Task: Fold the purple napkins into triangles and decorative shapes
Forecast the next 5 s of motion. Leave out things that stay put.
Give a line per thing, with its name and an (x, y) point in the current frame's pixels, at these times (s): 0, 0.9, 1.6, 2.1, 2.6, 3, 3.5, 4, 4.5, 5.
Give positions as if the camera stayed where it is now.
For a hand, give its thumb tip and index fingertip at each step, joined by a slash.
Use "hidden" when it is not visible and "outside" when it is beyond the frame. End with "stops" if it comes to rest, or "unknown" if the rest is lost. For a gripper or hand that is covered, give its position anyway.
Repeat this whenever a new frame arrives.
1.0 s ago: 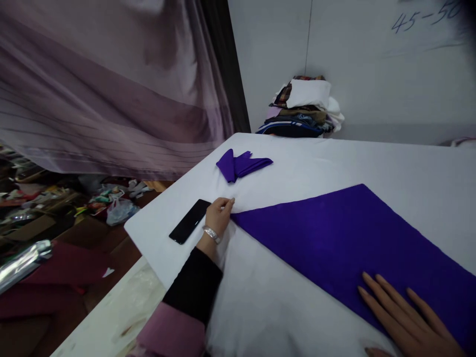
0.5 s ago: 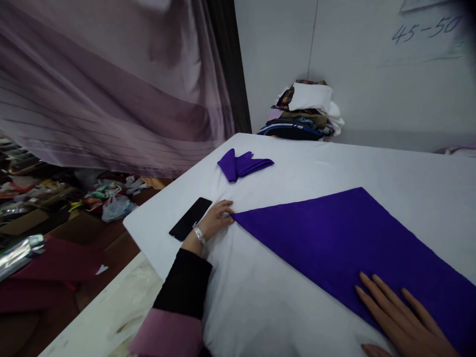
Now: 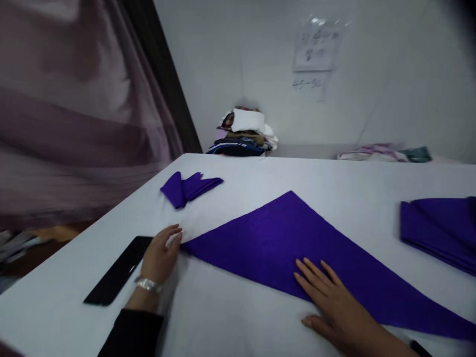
left hand: (184, 235)/(186, 230) (254, 263)/(255, 238) (259, 272)/(256, 240) (259, 277)/(258, 245) (278, 260)/(273, 237) (290, 236)/(283, 215) unknown
right hand: (307, 318)/(293, 277) (389, 346)/(368, 286) outside/(459, 312) (451, 325)/outside (459, 308)/(456, 302) (293, 249)/(286, 221) (297, 195)/(301, 186) (303, 221)/(303, 204) (345, 256)/(338, 230) outside/(472, 324)

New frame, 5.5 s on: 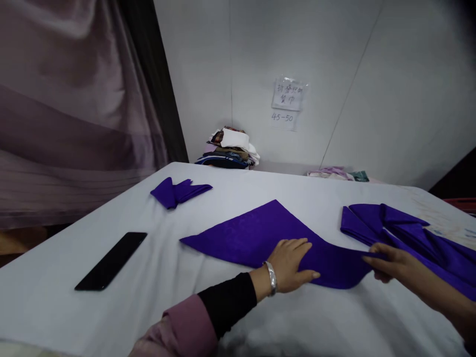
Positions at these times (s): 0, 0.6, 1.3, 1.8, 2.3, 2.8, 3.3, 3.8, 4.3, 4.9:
purple cloth napkin: (274, 234) (257, 247) (250, 239) (246, 240) (242, 240) (246, 241) (263, 234) (255, 227) stops
left hand: (321, 277)/(314, 245) (246, 230)/(248, 231) (202, 236)/(199, 237) (193, 236)/(188, 238) (183, 236)/(178, 238) (188, 237)/(185, 240) (195, 235)/(195, 238) (197, 231)/(197, 230) (199, 227)/(200, 229) (195, 229)/(198, 230)
right hand: (361, 258)/(370, 263) (252, 222)/(250, 220) (272, 216)/(270, 213) (276, 207)/(275, 203) (271, 205)/(270, 200) (272, 205)/(273, 199) (287, 204)/(289, 196) (257, 254)/(251, 242) (262, 260)/(255, 252) (264, 258)/(256, 254)

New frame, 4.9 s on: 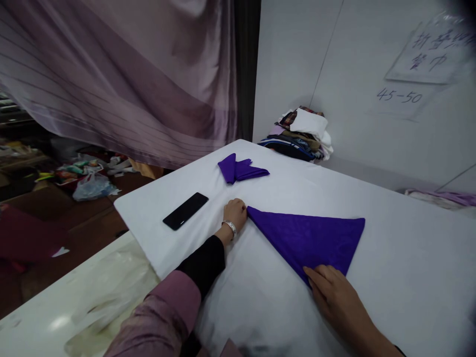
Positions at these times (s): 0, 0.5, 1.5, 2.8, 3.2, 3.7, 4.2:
left hand: (244, 209)/(247, 211) (251, 206)/(250, 210) (248, 208)/(249, 207) (253, 220)/(249, 209) (252, 221)/(251, 212) (251, 219)/(253, 212) (252, 212)/(255, 212)
right hand: (313, 282)/(302, 270) (311, 282)/(302, 269) (313, 289)/(304, 276) (331, 302)/(322, 293) (335, 314)/(325, 297) (307, 293)/(300, 268) (321, 288)/(308, 277)

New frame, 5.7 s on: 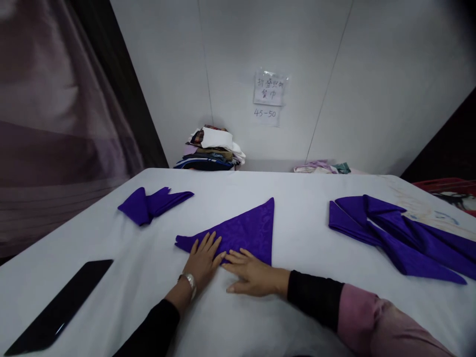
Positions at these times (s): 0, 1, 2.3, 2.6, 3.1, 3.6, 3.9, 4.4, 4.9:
right hand: (229, 291)/(222, 262) (279, 200)/(270, 196) (272, 199)/(273, 199) (273, 191)/(271, 191) (262, 205)/(264, 197) (262, 202)/(264, 193) (259, 211)/(262, 201) (262, 206)/(264, 195) (251, 270)/(247, 243)

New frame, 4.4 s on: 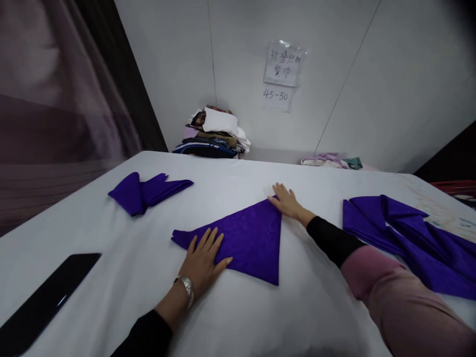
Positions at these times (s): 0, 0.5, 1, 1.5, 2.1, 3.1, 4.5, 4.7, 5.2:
purple cloth napkin: (248, 240) (248, 240) (248, 240) (248, 240) (248, 240) (252, 240) (256, 271) stops
left hand: (230, 258)/(224, 234) (232, 258)/(225, 235) (234, 262)/(226, 236) (201, 244)/(192, 229) (195, 256)/(187, 238) (186, 255)/(202, 241) (194, 313)/(208, 290) (229, 300)/(228, 268) (234, 297)/(235, 263)
right hand: (268, 201)/(271, 189) (255, 274)/(251, 242) (263, 300)/(249, 271) (264, 298)/(249, 274) (269, 292)/(254, 275) (282, 288)/(267, 277) (250, 278)/(242, 249) (251, 270)/(243, 241) (263, 207)/(265, 196)

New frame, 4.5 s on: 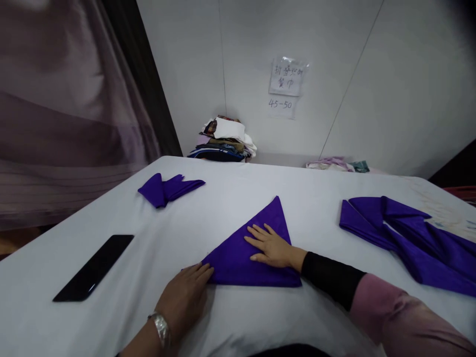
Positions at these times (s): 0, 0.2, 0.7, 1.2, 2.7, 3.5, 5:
purple cloth napkin: (251, 258) (251, 258) (251, 258) (251, 258) (272, 258) (257, 250) (257, 250)
left hand: (205, 284)/(216, 268) (233, 276)/(233, 251) (237, 276)/(239, 248) (238, 277)/(239, 247) (245, 258)/(246, 256) (244, 270)/(239, 244) unknown
right hand: (251, 260)/(245, 238) (252, 252)/(246, 231) (266, 204)/(268, 195) (286, 195)/(285, 192) (276, 200)/(274, 197) (247, 243)/(246, 221) (329, 271)/(321, 245)

